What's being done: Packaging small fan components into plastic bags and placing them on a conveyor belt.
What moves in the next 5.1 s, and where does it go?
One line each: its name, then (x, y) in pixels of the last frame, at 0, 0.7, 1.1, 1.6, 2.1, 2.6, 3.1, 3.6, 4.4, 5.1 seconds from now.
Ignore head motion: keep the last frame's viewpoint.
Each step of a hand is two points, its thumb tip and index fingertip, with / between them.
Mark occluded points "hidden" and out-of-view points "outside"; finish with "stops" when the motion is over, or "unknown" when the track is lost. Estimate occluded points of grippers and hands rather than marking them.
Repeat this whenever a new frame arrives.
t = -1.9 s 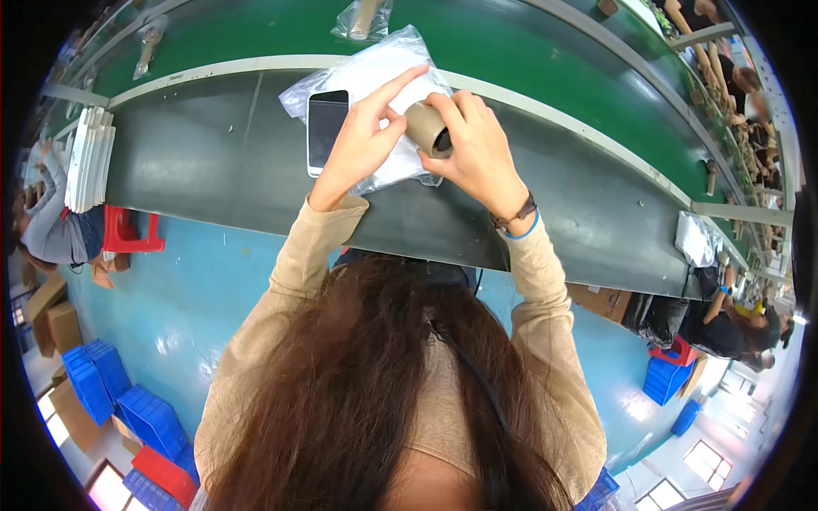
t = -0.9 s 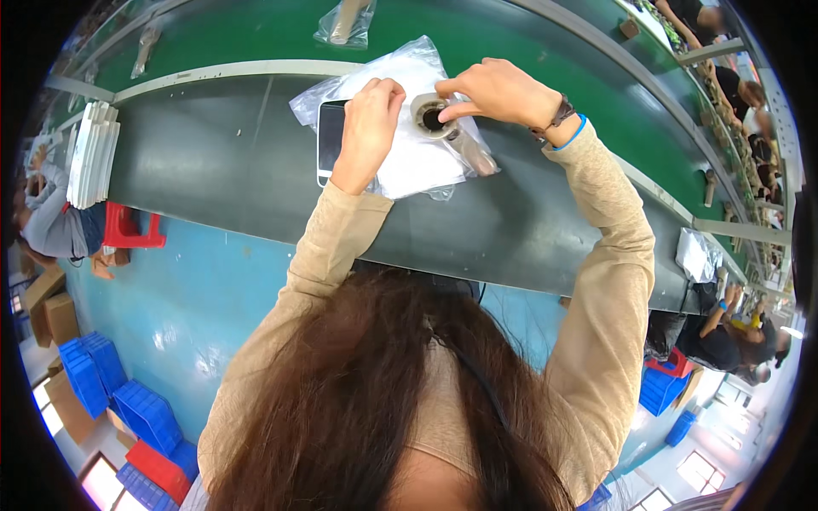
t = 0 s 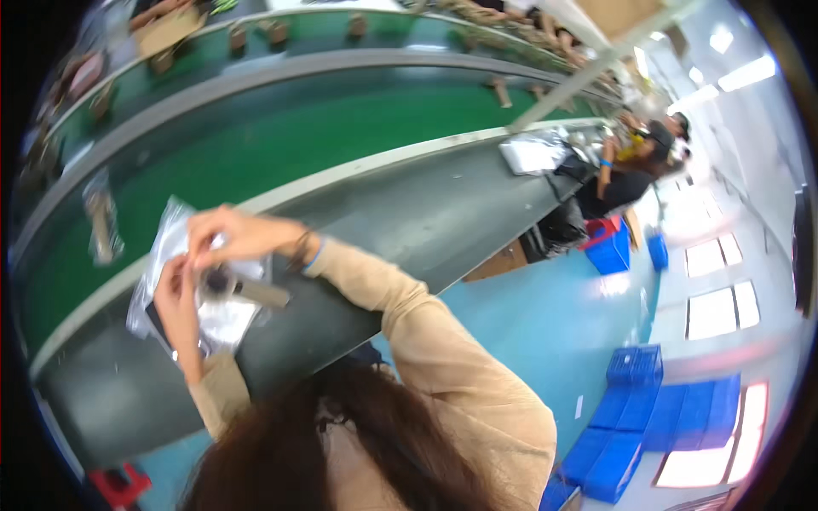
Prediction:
beige handheld fan: (238, 286) (285, 113) (222, 147) stops
beige handheld fan: (498, 89) (498, 89) (498, 89) (498, 89) (498, 89) (498, 89) (498, 89) (498, 89) (461, 98) (308, 244)
clear plastic bag: (239, 282) (289, 131) (220, 149) stops
left hand: (187, 265)/(189, 259) (251, 290)/(249, 281) (259, 300)/(254, 290) (260, 284)/(244, 273) (253, 295)/(246, 291) (258, 286)/(246, 274) (250, 282)/(241, 272) (243, 295)/(236, 284) (240, 315)/(238, 306) (253, 296)/(235, 262)
right hand: (200, 271)/(198, 265) (304, 74)/(306, 74) (311, 70)/(322, 71) (318, 218)/(305, 222) (280, 289)/(277, 280) (271, 269)/(257, 263) (287, 265)/(280, 259) (400, 200)/(397, 194) (445, 79)/(448, 78) (326, 249)/(363, 211)

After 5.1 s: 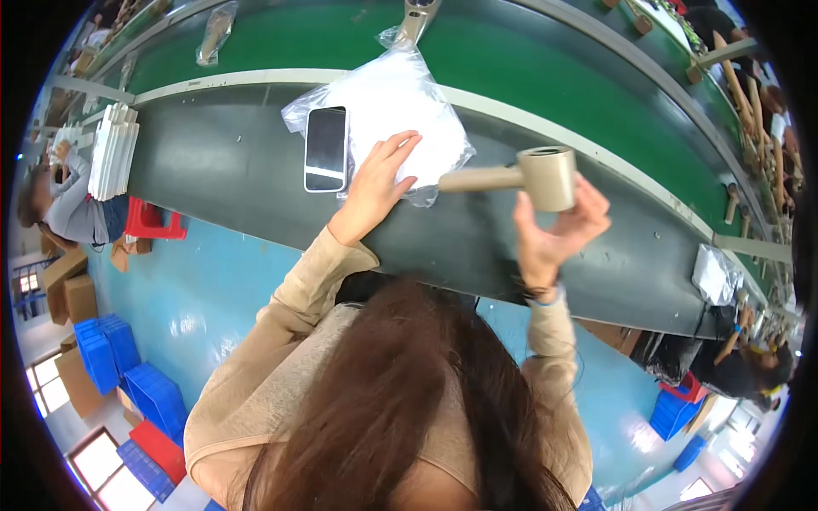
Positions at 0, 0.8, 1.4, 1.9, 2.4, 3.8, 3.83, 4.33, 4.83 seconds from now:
beige handheld fan: (524, 178) (396, 142) (391, 134) (406, 157) (400, 174) (510, 38) stops
clear plastic bag: (415, 147) (386, 160) (394, 161) (421, 166) (414, 175) (507, 40) stops
left hand: (412, 179)/(420, 138) (417, 164)/(433, 106) (378, 128)/(404, 92) (396, 126)/(404, 106) (415, 122)/(417, 120) (414, 156)/(412, 154) (416, 156)/(413, 154) (395, 172)/(399, 155) (404, 162)/(400, 160)
right hand: (519, 194)/(582, 191) (432, 170)/(449, 147) (416, 143)/(402, 98) (436, 147)/(442, 129) (448, 132)/(448, 132) (586, 102)/(569, 97) (589, 114)/(571, 109) (618, 198)/(598, 193) (602, 211)/(584, 210)

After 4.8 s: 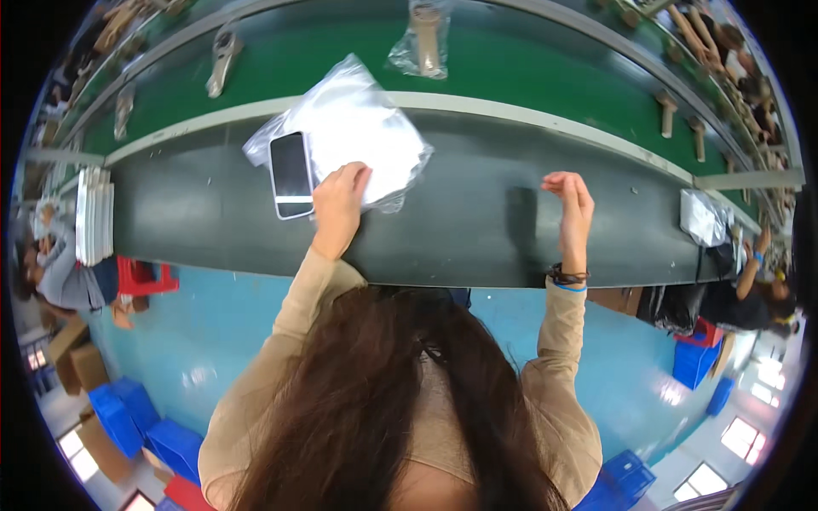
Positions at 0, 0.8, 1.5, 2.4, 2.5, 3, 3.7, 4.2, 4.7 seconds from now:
beige handheld fan: (666, 114) (656, 100) (605, 98) (365, 172) (353, 161) (363, 150) (501, 48) (448, 33) (448, 33)
beige handheld fan: (698, 138) (698, 138) (698, 138) (698, 138) (698, 138) (698, 138) (698, 138) (698, 138) (654, 88)
clear plastic bag: hidden hidden (376, 160) (355, 183) (353, 185) (379, 161) (499, 55) (450, 40) (450, 40)
left hand: (366, 173)/(362, 173) (360, 187)/(364, 174) (374, 176)/(374, 161) (359, 157)/(373, 133) (349, 141)/(365, 119) (345, 114)/(355, 98) (388, 199)/(383, 186) (365, 177)/(365, 172) (375, 193)/(366, 177)
right hand: (568, 177)/(550, 180) (654, 101)/(665, 99) (616, 83)/(612, 83) (380, 181)/(399, 142) (362, 176)/(369, 128) (389, 123)/(397, 119) (533, 8)/(532, 12) (549, 22)/(549, 32) (664, 99)/(670, 89)

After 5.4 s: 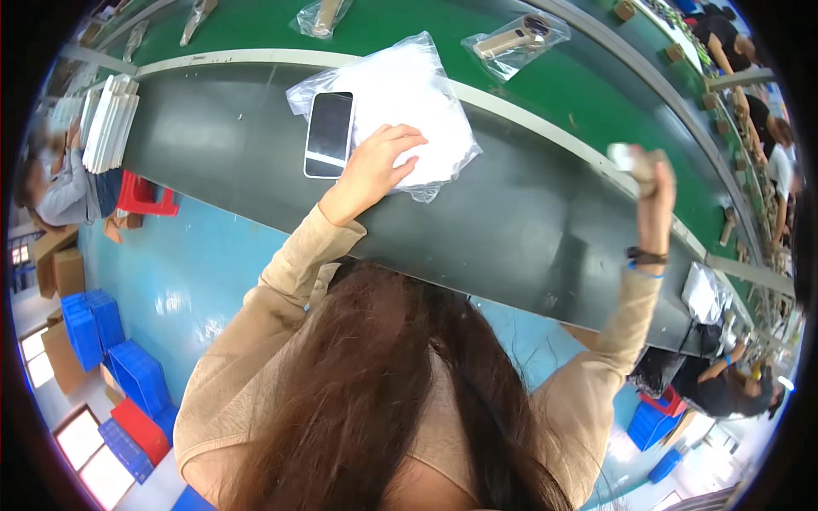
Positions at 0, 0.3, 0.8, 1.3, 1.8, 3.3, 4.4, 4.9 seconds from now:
beige handheld fan: (635, 164) (497, 223) (447, 183) (437, 157) (420, 126) (481, 26) stops
clear plastic bag: hidden (427, 146) (423, 150) (410, 158) (417, 150) (475, 29) stops
left hand: (412, 158)/(423, 141) (410, 168)/(432, 140) (411, 166)/(435, 134) (420, 154)/(456, 116) (394, 109)/(424, 81) (419, 157)/(420, 151) (422, 166)/(421, 152) (413, 162)/(417, 157)
right hand: (658, 161)/(644, 152) (555, 207)/(536, 190) (466, 171)/(517, 176) (436, 166)/(480, 140) (445, 130)/(456, 110) (570, 121)/(559, 115) (540, 172)/(530, 171) (542, 177)/(532, 175)

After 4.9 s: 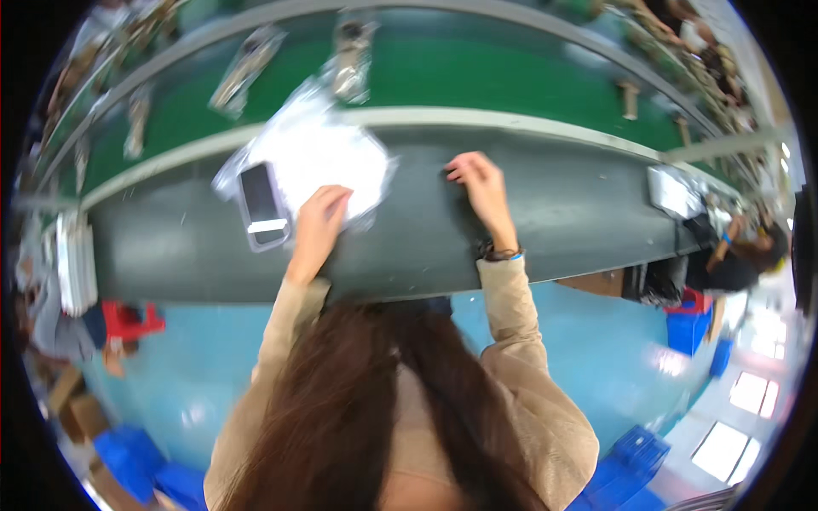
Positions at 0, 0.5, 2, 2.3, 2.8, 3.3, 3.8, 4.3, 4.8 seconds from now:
beige handheld fan: (629, 98) (628, 89) (396, 235) (340, 262) (338, 258) (280, 237) (270, 185) (312, 210) (309, 185)
clear plastic bag: hidden hidden (342, 181) (344, 183) (345, 185) (323, 207) (323, 194) (339, 206) (335, 185)
left hand: (346, 199)/(349, 193) (334, 206)/(340, 193) (369, 218)/(366, 181) (363, 221)/(357, 178) (362, 215)/(362, 172) (339, 203)/(346, 146) (312, 168)/(327, 112) (357, 167)/(371, 129) (333, 153)/(344, 116)
right hand: (466, 160)/(457, 163) (621, 95)/(625, 93) (448, 217)/(490, 186) (408, 230)/(455, 198) (400, 229)/(447, 202) (356, 201)/(367, 157) (358, 159)/(352, 130) (401, 152)/(411, 146) (379, 117)/(371, 116)

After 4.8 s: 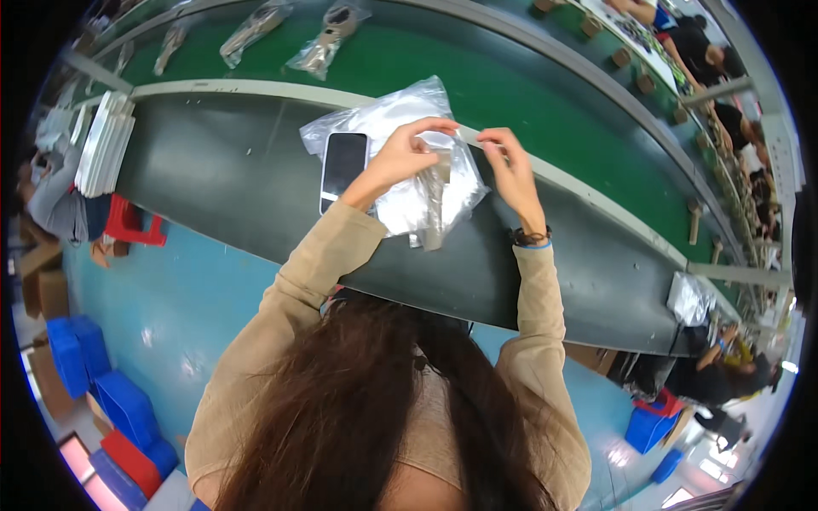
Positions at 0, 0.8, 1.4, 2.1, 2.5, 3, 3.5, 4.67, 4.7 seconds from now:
beige handheld fan: (435, 189) (416, 218) (417, 210) (443, 198) (547, 119) (536, 100) stops
beige handheld fan: (694, 222) (694, 222) (694, 222) (694, 222) (694, 222) (694, 222) (675, 186) (513, 235) (503, 233)
clear plastic bag: (432, 192) (422, 222) (419, 217) (445, 200) (545, 123) (515, 95) stops
left hand: (434, 159)/(457, 129) (435, 185)/(446, 147) (424, 174)/(428, 141) (429, 160)/(430, 127) (447, 236)/(447, 213) (426, 219)/(425, 205) (421, 210)/(412, 204) (428, 210)/(444, 190) (428, 211)/(445, 190)
right hand: (488, 145)/(481, 140) (450, 182)/(436, 175) (444, 199)/(446, 181) (480, 151)/(480, 150) (571, 81)/(575, 83) (599, 105)/(600, 105) (658, 170)/(674, 169) (534, 257)/(560, 221) (524, 255)/(553, 220)

